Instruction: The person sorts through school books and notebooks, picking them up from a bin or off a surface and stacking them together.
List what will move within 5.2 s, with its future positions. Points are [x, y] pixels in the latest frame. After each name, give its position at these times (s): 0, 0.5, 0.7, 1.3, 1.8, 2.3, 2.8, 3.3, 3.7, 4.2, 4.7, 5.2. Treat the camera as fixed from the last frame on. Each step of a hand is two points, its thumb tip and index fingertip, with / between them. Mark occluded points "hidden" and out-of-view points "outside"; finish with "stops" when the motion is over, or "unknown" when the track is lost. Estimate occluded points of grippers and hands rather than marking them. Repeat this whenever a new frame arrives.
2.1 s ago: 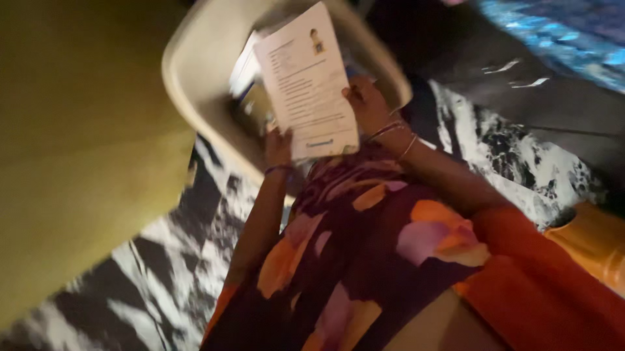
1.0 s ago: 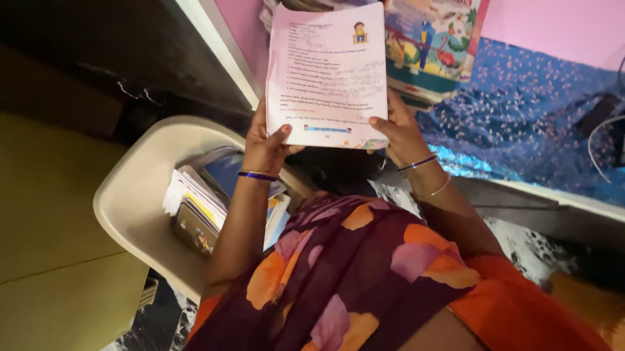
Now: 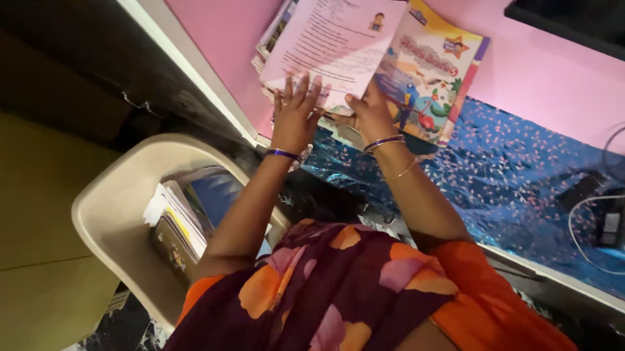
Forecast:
coverless white workbook: [334, 47] [377, 42] [417, 58] [423, 70] [397, 84] [473, 173] stops
red Class 2 maths textbook with olive back cover: [176, 251] [176, 251] [176, 251] [176, 251] [176, 251] [176, 251] [176, 251] [217, 267] [212, 284] [217, 279] [251, 236] [309, 217]
left hand: [319, 112]/[318, 86] [338, 100]/[353, 78] [367, 116]/[383, 90] [377, 119]/[385, 82] [372, 125]/[374, 92] [260, 229]/[245, 213] [255, 296]/[239, 280] [265, 333]/[249, 322] outside/[256, 350] [264, 343]/[246, 335] [244, 259]/[231, 239] [275, 241]/[266, 208]
right hand: [347, 96]/[352, 72] [407, 109]/[414, 85] [436, 129]/[442, 107] [429, 125]/[437, 111] [417, 124]/[445, 111] [298, 185]/[314, 154] [239, 260]/[238, 255] [239, 255]/[238, 245] [235, 271]/[234, 261] [244, 270]/[248, 268] [281, 242]/[279, 236] [350, 216]/[349, 209]

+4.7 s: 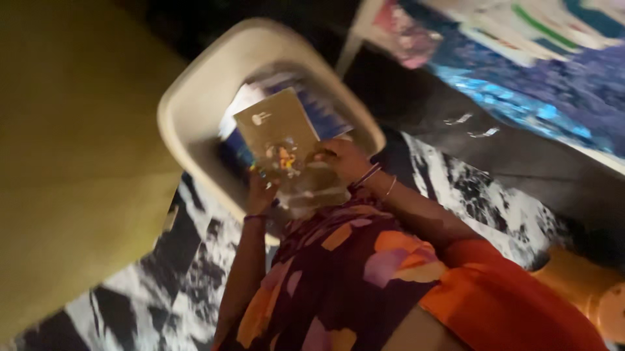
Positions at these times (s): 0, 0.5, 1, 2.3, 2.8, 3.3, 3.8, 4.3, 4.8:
red Class 2 maths textbook with olive back cover: [287, 152] [350, 114] [416, 120] [428, 105] [501, 32] outside outside outside outside
left hand: [277, 182]/[262, 164] [315, 154]/[301, 120] [347, 116]/[352, 115] [392, 164]/[400, 127] [429, 64]/[436, 18] outside [445, 7]/outside [434, 13]/outside [404, 80]/[412, 47]
right hand: [318, 158]/[315, 153] [395, 123]/[392, 117] [461, 117]/[472, 105] [444, 109]/[449, 93] [529, 74]/[527, 67] [541, 5]/[552, 1] outside outside [500, 43]/[543, 24]

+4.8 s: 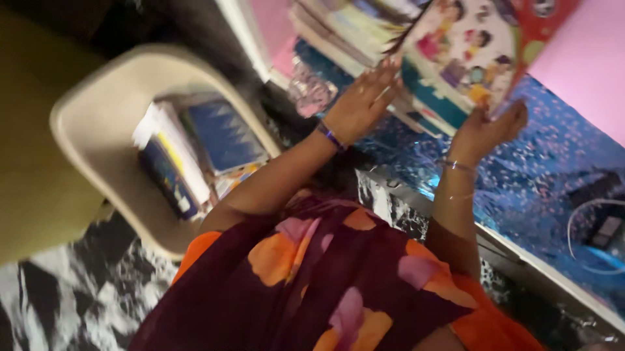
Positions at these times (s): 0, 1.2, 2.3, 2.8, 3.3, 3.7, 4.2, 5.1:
dark blue STEM notebook: [168, 180] [168, 180] [138, 267] [163, 265] [152, 274] [177, 267] [357, 342] [489, 107]
left hand: [383, 110]/[396, 82] [208, 273]/[193, 256] [235, 331]/[222, 322] [233, 331]/[221, 322] [197, 277]/[178, 269] [188, 267]/[181, 258] [287, 295]/[306, 291] [366, 146]/[363, 110]
right hand: [472, 101]/[510, 95] [215, 214]/[211, 205] [193, 245]/[187, 230] [205, 248]/[211, 245] [229, 227]/[233, 223] [256, 217]/[257, 212] [328, 236]/[332, 216] [470, 148]/[475, 123]

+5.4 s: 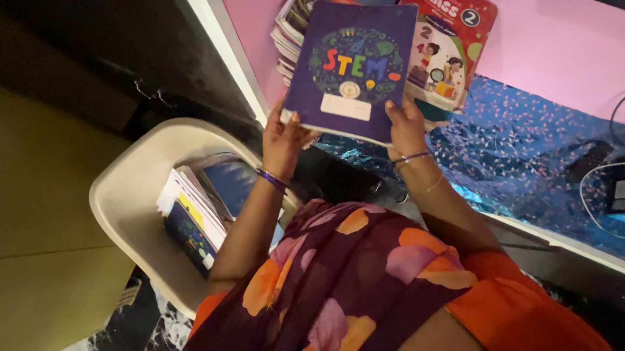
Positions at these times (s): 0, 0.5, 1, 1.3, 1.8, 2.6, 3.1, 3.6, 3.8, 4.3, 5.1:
dark blue STEM notebook: [352, 70] [337, 46] [326, 30] [331, 25] [325, 17] [323, 21] [321, 63] stops
left hand: [297, 115]/[289, 96] [282, 93]/[263, 68] [274, 76]/[246, 49] [280, 79]/[250, 51] [303, 84]/[277, 44] [299, 71]/[283, 26] [299, 69]/[278, 42] [280, 58]/[251, 39] [280, 59]/[253, 39] [298, 140]/[287, 117] [241, 310]/[232, 304]
right hand: [385, 105]/[383, 91] [367, 86]/[375, 65] [339, 99]/[369, 67] [333, 114]/[348, 81] [342, 95]/[335, 69] [327, 80]/[333, 51] [456, 60]/[482, 54] [455, 71]/[469, 54] [453, 74]/[465, 58] [434, 84]/[445, 72] [224, 250]/[224, 243]

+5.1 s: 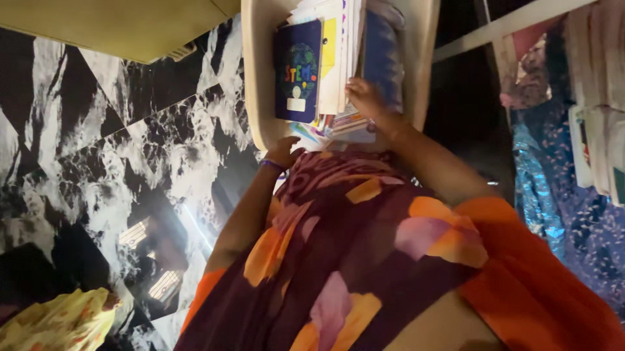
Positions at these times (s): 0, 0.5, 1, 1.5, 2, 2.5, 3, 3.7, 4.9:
dark blue STEM notebook: [298, 72] [303, 73] [308, 79] [324, 56] [412, 33] [402, 105] [443, 118] [484, 125] [583, 136]
loose white paper with striped border: hidden hidden hidden hidden outside outside [401, 77] [341, 40] [562, 226]
left hand: [305, 149]/[300, 136] [282, 167]/[280, 160] [281, 163]/[279, 157] [300, 93]/[303, 99] [354, 53]/[356, 43] [356, 79]/[371, 84] [373, 108]/[367, 121] [294, 37]/[294, 42] [483, 109]/[505, 76]
right hand: [344, 89]/[346, 83] [316, 81]/[329, 98] [322, 98]/[328, 100] [336, 94]/[347, 98] [449, 100]/[456, 99] [439, 123]/[452, 99] [452, 141]/[461, 111] [488, 159]/[490, 147] [512, 200]/[575, 193]

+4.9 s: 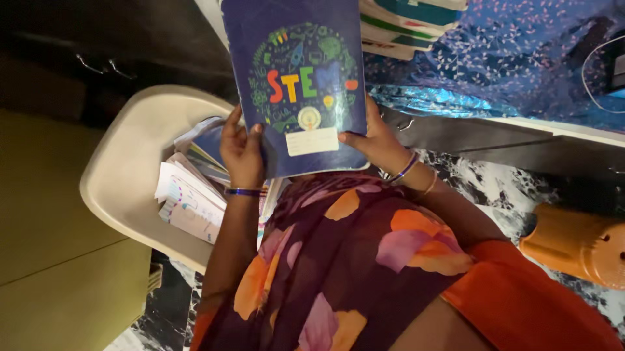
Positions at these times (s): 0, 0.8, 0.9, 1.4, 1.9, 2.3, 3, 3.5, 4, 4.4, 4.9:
dark blue STEM notebook: [298, 80] outside outside outside outside outside outside outside hidden hidden hidden
left hand: [258, 127]/[242, 105] [353, 57]/[334, 8] [353, 37]/outside [357, 46]/[323, 7] [378, 71]/[326, 16] [372, 51]/[322, 21] [366, 47]/outside [329, 112]/[313, 78] [265, 215]/[243, 206] [266, 208]/[259, 191] [234, 199]/[236, 192]
right hand: [341, 135]/[357, 89] [437, 34]/[443, 4] [433, 15]/outside outside [442, 5]/outside [431, 6]/outside [423, 15]/[430, 0] [385, 45]/[419, 11] [262, 151]/[259, 118] [256, 191]/[249, 178] [272, 188]/[270, 180]

